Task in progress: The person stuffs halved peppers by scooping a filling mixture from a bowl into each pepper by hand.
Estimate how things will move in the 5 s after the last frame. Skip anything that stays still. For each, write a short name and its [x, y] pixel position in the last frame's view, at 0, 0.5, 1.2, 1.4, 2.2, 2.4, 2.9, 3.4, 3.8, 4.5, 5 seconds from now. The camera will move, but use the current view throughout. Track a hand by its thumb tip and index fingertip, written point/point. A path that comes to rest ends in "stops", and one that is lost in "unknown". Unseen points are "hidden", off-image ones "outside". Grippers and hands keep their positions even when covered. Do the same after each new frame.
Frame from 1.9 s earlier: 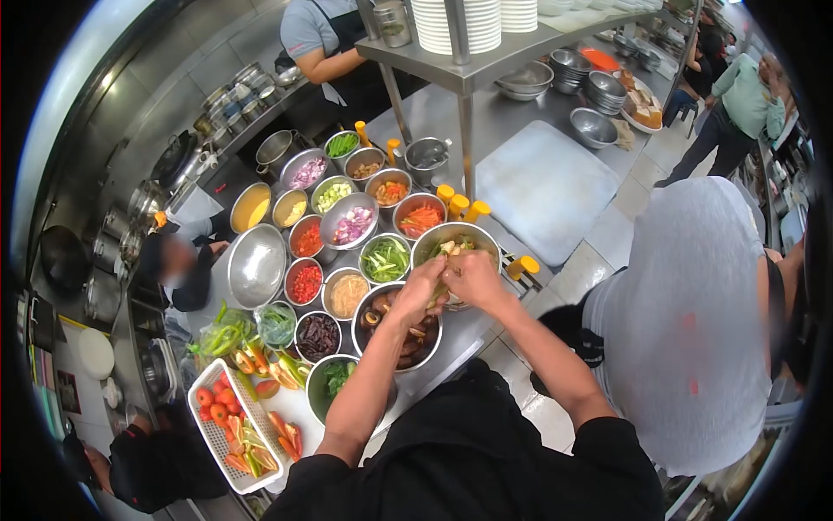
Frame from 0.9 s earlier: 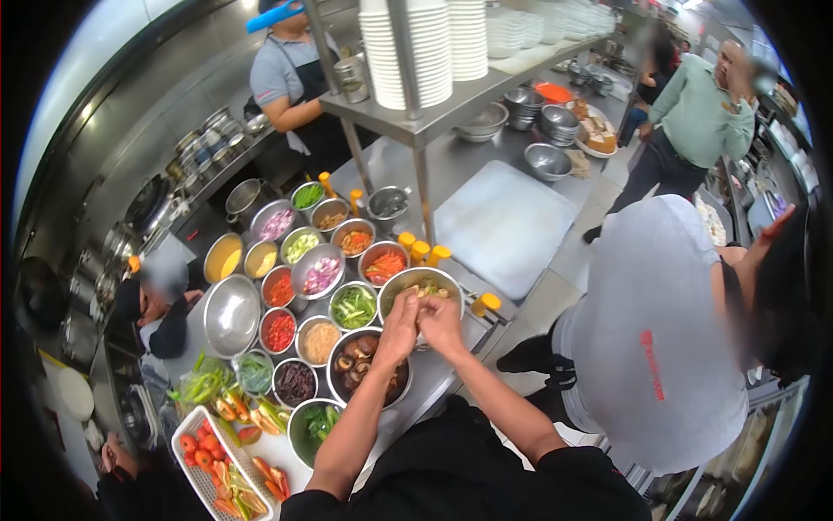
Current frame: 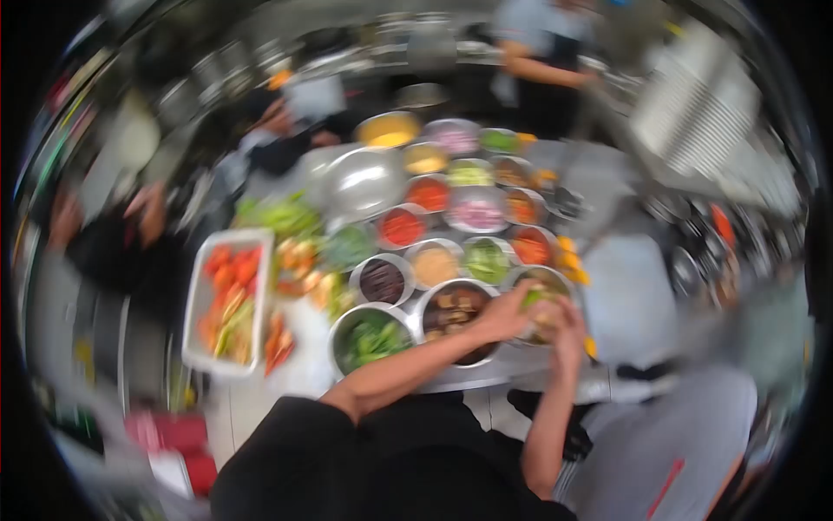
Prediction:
green pepper half: [532, 297] [229, 297] [229, 305] [229, 305] hidden hidden hidden hidden hidden hidden hidden
orange-green pepper half: hidden [283, 256] [283, 256] [283, 255] [491, 299] [515, 321] [540, 321] [534, 330] [526, 328] [536, 321] [543, 317]
left hand: [542, 300]/[537, 281] [227, 282]/[230, 286] [296, 262]/[284, 259] [295, 262]/[287, 261] [479, 326]/[493, 315] [507, 335]/[520, 311] [555, 286]/[563, 292] [553, 291]/[556, 305] [550, 291]/[548, 310] [557, 282]/[554, 281] [562, 293]/[559, 286]
right hand: [556, 307]/[556, 295] [553, 305]/[553, 304] [544, 321]/[545, 322] [542, 332]/[543, 334] [492, 300]/[508, 288] [521, 305]/[531, 298] [551, 308]/[565, 292] [546, 307]/[551, 302] [545, 304]/[548, 302] [543, 296]/[546, 299] [547, 304]/[546, 302]

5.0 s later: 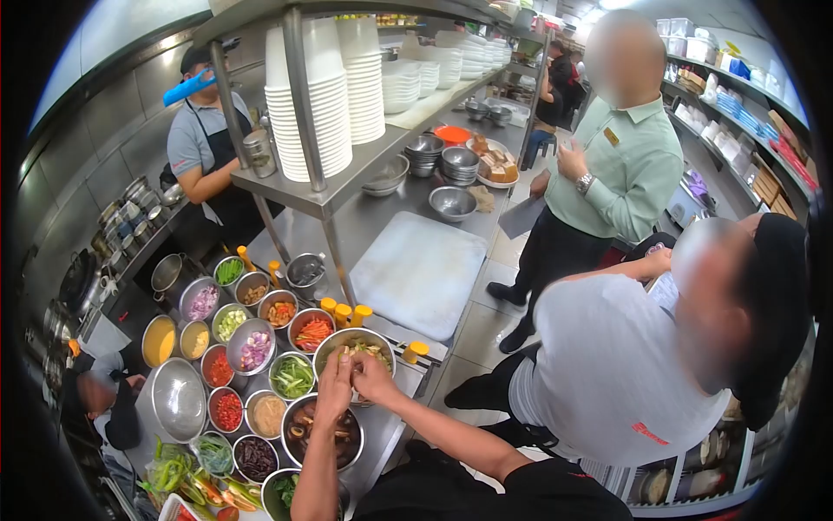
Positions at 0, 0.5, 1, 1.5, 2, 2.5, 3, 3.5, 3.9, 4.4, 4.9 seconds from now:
orange-green pepper half: [354, 378] [354, 378] [350, 381] [329, 357] [342, 356] [355, 354] [358, 361] [352, 355] [347, 350] [339, 343] [347, 347]
left hand: [344, 353]/[343, 345] [346, 356]/[342, 345] [338, 349]/[348, 349] [309, 334]/[330, 327] [333, 337]/[334, 328] [342, 341]/[346, 331] [350, 345]/[348, 333] [342, 338]/[348, 331] [348, 339]/[356, 333] [353, 338]/[328, 316] [356, 345]/[337, 323]
right hand: [350, 364]/[350, 362] [349, 363]/[353, 364] [351, 369]/[355, 366] [367, 353]/[369, 350] [342, 345]/[342, 339] [352, 349]/[351, 339] [353, 352]/[353, 344] [351, 357]/[350, 351] [356, 358]/[354, 352] [367, 345]/[365, 345] [372, 331]/[365, 329]

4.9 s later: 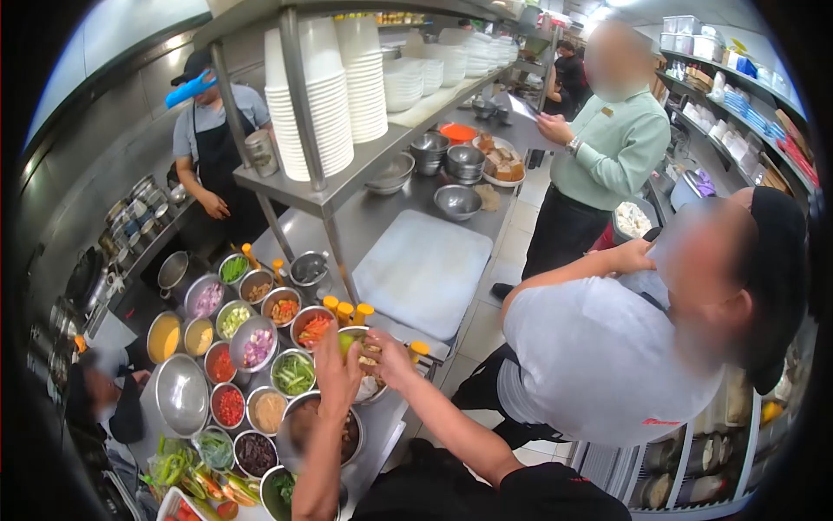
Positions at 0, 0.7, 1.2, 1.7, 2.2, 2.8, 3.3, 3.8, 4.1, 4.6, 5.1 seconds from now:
orange-green pepper half: [346, 345] outside outside outside hidden hidden hidden hidden hidden hidden hidden
orange pepper half: hidden [204, 487] [204, 487] [202, 485] [197, 482] [328, 399] [353, 385] [360, 389] [356, 391] [332, 385] [334, 388]
left hand: [355, 344]/[336, 322] outside outside [205, 486]/[199, 488] [203, 470]/[191, 466] [305, 370]/[334, 376] [337, 352]/[353, 349] [344, 354]/[360, 357] [345, 356]/[360, 370] [321, 360]/[345, 365] [322, 356]/[340, 367]
right hand: [373, 330]/[365, 328] [364, 358]/[368, 348] [370, 359]/[372, 351] [362, 379]/[364, 371] [378, 390]/[379, 383] [335, 402]/[333, 376] [354, 375]/[351, 349] [358, 368]/[360, 365] [357, 372]/[360, 370] [362, 356]/[360, 352] [335, 367]/[335, 358]

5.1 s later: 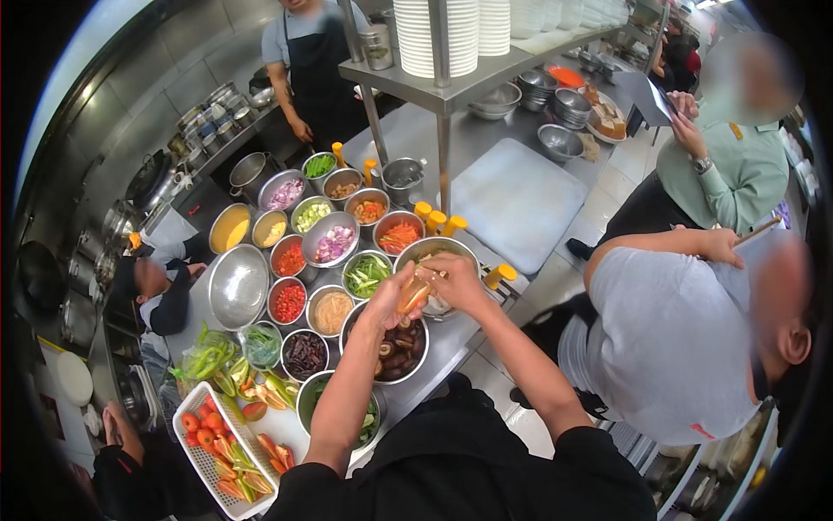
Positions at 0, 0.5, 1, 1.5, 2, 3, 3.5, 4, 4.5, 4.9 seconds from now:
orange pepper half: [414, 294] [420, 298] [411, 279] [420, 269] [428, 259] [261, 365] [218, 489] [233, 497] stops
left hand: [409, 258]/[425, 274] [419, 259]/[431, 276] [402, 248]/[423, 250] [439, 255]/[440, 244] [433, 247]/[427, 240] [240, 362]/[251, 355] [211, 488]/[205, 485] [222, 459]/[214, 458] [241, 371]/[231, 378] [222, 372]/[213, 375]
right hand: [421, 273]/[423, 263] [429, 269]/[425, 264] [437, 258]/[439, 250] [439, 265]/[442, 265] [456, 264]/[459, 262] [464, 262]/[466, 259] [462, 263]/[466, 258] [463, 265]/[465, 257] [472, 272]/[474, 266] [472, 274]/[474, 268]

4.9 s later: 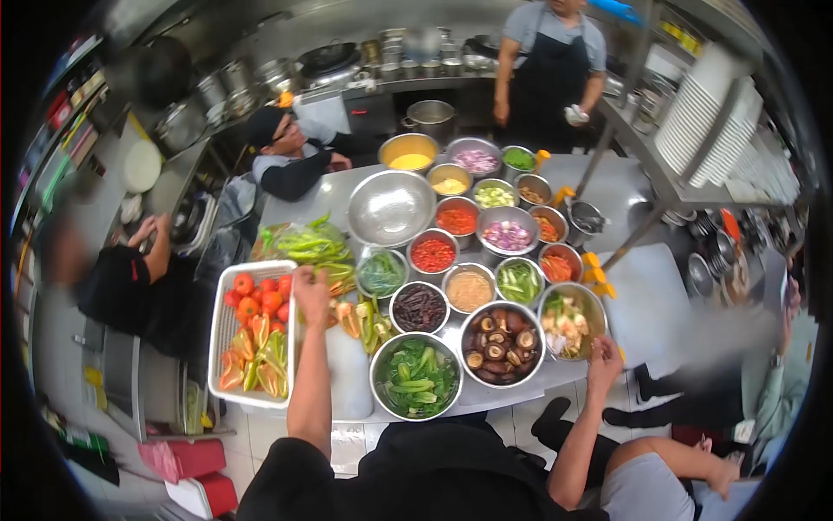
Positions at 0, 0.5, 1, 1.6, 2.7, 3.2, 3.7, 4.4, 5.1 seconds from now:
light green pepper half: [331, 272] [497, 308] [568, 327] [563, 335] [564, 333] [562, 321] [560, 308] [565, 310] [590, 307]
left hand: [323, 268]/[312, 265] [501, 273]/[521, 279] [579, 294]/[589, 305] [582, 302]/[588, 321] [577, 311]/[577, 323] [584, 305]/[586, 317] [581, 280]/[592, 294] [582, 284]/[590, 292] [599, 313]/[594, 288]
right hand: [596, 338]/[599, 334] [584, 331]/[588, 324] [584, 325]/[597, 311] [580, 327]/[588, 311] [572, 321]/[575, 312] [584, 314]/[587, 311] [594, 319]/[598, 311] [577, 330]/[578, 329] [599, 320]/[598, 313]

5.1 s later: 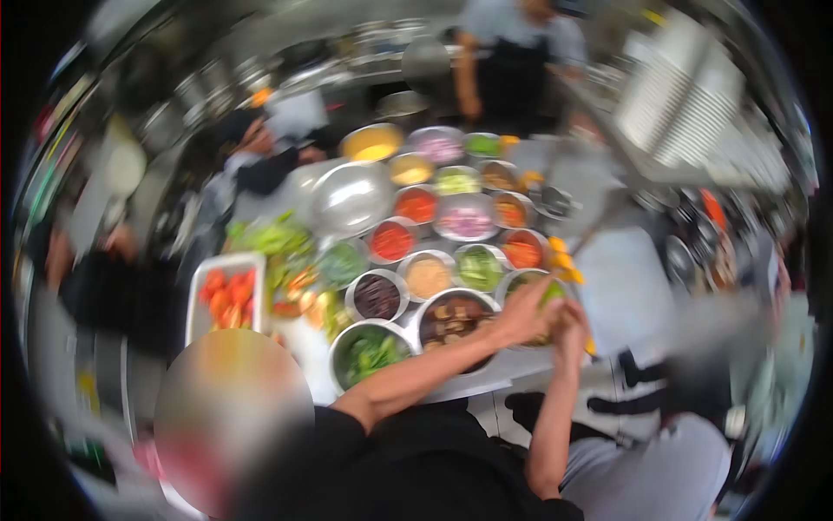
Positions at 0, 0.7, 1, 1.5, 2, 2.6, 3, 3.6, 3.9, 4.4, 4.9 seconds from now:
light green pepper half: [552, 293] [209, 349] [216, 341] [216, 341] [216, 341] hidden hidden hidden hidden hidden hidden
long green pepper half: hidden [273, 270] [273, 270] [273, 270] [278, 272] [349, 284] [513, 312] [536, 324] [532, 329] [536, 323] [520, 313]
left hand: [558, 300]/[553, 273] [192, 338]/[193, 340] [200, 352]/[192, 345] [281, 287]/[269, 277] [286, 281]/[280, 281] [333, 299]/[335, 295] [501, 338]/[506, 314] [550, 297]/[557, 301] [551, 297]/[554, 299] [555, 297]/[555, 305] [542, 291]/[544, 314]
right hand: [565, 307]/[564, 299] [541, 308]/[546, 304] [541, 311]/[548, 306] [535, 321]/[540, 319] [533, 326]/[536, 322] [519, 319]/[521, 313] [519, 315]/[532, 298] [550, 324]/[569, 307] [548, 315]/[562, 299] [547, 305]/[555, 297] [555, 309]/[548, 313]

